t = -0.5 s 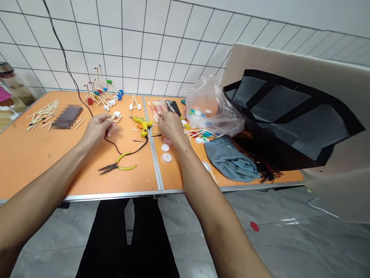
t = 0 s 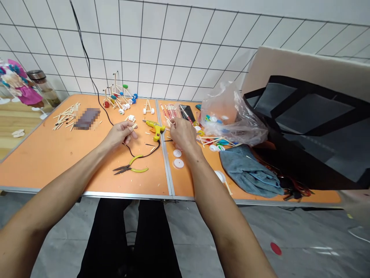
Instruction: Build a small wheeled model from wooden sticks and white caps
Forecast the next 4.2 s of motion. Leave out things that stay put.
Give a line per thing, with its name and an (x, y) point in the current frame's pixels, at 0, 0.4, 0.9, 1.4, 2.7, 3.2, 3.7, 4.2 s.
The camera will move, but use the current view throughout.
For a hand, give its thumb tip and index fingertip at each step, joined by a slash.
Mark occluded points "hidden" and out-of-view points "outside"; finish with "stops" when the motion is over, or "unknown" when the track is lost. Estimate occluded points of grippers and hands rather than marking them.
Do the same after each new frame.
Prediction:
short wooden stick piece: (134, 127) (134, 128) (137, 135) (141, 138) (138, 129) (140, 131) (141, 132) (137, 129)
thin wooden stick: hidden hidden hidden hidden (147, 110) (147, 119) (146, 124) (153, 121)
left hand: (138, 128)/(134, 127) (138, 131)/(135, 130) (145, 137)/(140, 140) (144, 139)/(139, 145) (138, 131)/(141, 129) (139, 133)/(142, 131) (140, 135)/(142, 133) (140, 132)/(139, 130)
right hand: (173, 124)/(168, 124) (177, 123)/(171, 122) (139, 134)/(137, 139) (160, 126)/(155, 130) (143, 119)/(142, 112) (141, 117)/(144, 115) (140, 117)/(147, 118) (150, 108)/(157, 112)

